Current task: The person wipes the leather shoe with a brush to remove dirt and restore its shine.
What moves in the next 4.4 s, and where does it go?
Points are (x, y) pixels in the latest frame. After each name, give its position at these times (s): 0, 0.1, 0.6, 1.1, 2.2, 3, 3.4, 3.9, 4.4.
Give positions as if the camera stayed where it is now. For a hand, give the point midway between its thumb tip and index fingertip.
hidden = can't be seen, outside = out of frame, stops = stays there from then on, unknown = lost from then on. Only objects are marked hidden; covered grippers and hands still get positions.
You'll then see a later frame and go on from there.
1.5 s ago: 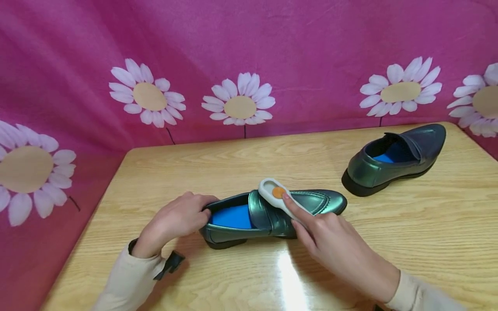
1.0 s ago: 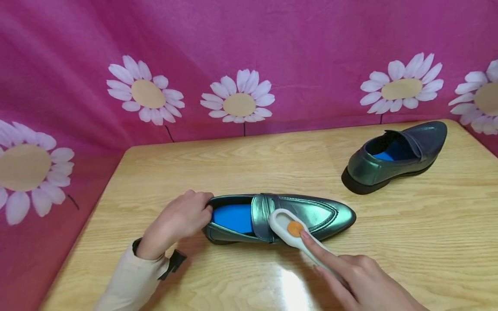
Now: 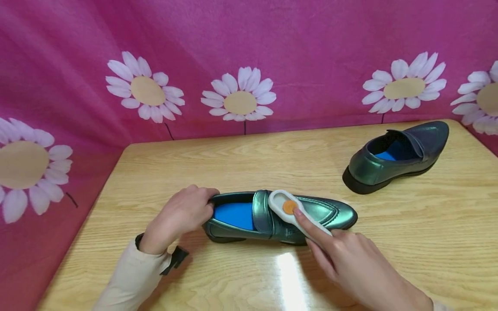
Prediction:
white shoe brush with orange button: (294, 212) (291, 205) (289, 197) (304, 237) (291, 251) (270, 188) (283, 231) (281, 206) (279, 200)
right hand: (300, 228) (297, 219) (296, 210) (313, 252) (312, 259) (281, 199) (292, 243) (290, 215) (288, 210)

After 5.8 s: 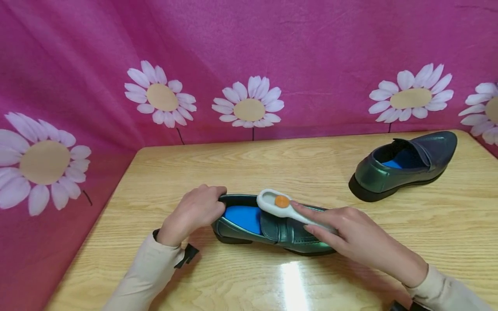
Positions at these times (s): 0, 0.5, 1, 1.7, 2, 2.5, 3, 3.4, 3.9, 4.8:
white shoe brush with orange button: (288, 208) (288, 227) (290, 233) (338, 179) (363, 206) (329, 198) (333, 198) (368, 209) (360, 208) (380, 222)
metallic green leather loafer: (283, 226) (283, 226) (284, 225) (283, 219) (281, 217) (279, 213) (278, 214) (281, 216) (278, 224) (282, 215)
left hand: (228, 200) (228, 200) (228, 201) (224, 192) (221, 195) (225, 194) (224, 196) (225, 197) (215, 216) (229, 222)
right hand: (300, 219) (302, 226) (307, 235) (348, 192) (370, 214) (337, 206) (341, 206) (373, 215) (366, 218) (384, 230)

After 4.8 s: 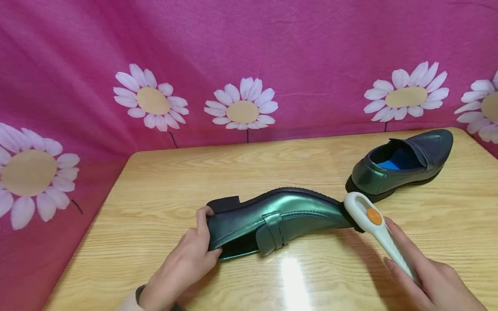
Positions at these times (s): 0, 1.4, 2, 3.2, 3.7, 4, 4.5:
white shoe brush with orange button: (377, 225) (346, 206) (330, 193) (303, 211) (306, 197) (287, 219) (276, 227)
left hand: (223, 228) (216, 245) (212, 249) (212, 246) (212, 246) (215, 250) (212, 253)
right hand: (381, 232) (348, 225) (334, 209) (313, 230) (315, 220) (299, 233) (289, 240)

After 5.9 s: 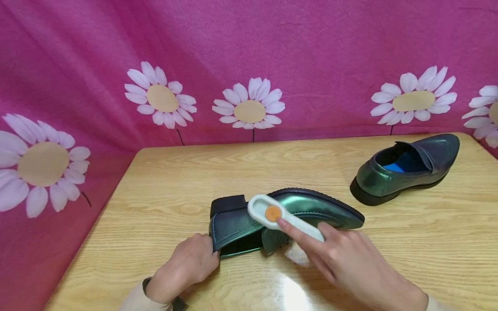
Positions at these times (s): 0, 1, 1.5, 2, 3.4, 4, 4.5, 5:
white shoe brush with orange button: (279, 217) (255, 246) (252, 240) (249, 234) (228, 248) (226, 232) (227, 228) (225, 220)
right hand: (292, 232) (274, 256) unknown

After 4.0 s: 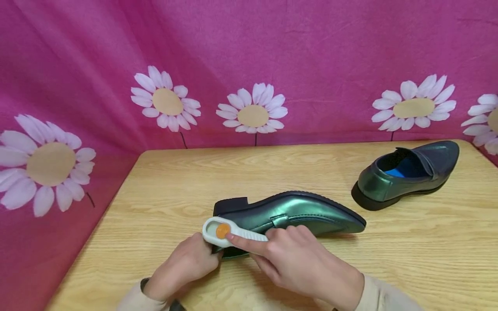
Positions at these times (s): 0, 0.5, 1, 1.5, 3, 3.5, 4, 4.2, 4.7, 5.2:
white shoe brush with orange button: (230, 233) (231, 229) (229, 222) (271, 251) (358, 230) (359, 229) (396, 223) (413, 219) (424, 219) (432, 221)
metallic green leather loafer: (284, 219) (285, 219) (285, 219) (283, 215) (228, 177) (199, 176) (204, 175) stops
left hand: (219, 252) (219, 254) (222, 250) (223, 225) (192, 183) (168, 183) (214, 167) (301, 181) (388, 180) (365, 180)
right hand: (242, 241) (246, 244) (245, 240) (294, 262) (366, 244) (368, 245) (403, 239) (418, 229) (436, 229) (442, 230)

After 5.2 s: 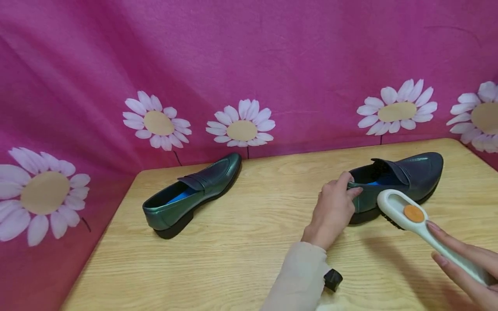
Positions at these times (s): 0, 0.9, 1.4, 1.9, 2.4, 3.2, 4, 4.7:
white shoe brush with orange button: (420, 223) (314, 260) (300, 248) (291, 245) (285, 235) (293, 229) (290, 242) (283, 265)
metallic green leather loafer: (389, 186) (330, 248) (330, 245) (331, 251) (329, 242) stops
left hand: (353, 185) (267, 233) (264, 229) (269, 231) (265, 222) stops
right hand: (430, 231) (330, 275) (316, 267) (305, 260) (299, 250) (307, 245) (306, 259) (302, 279)

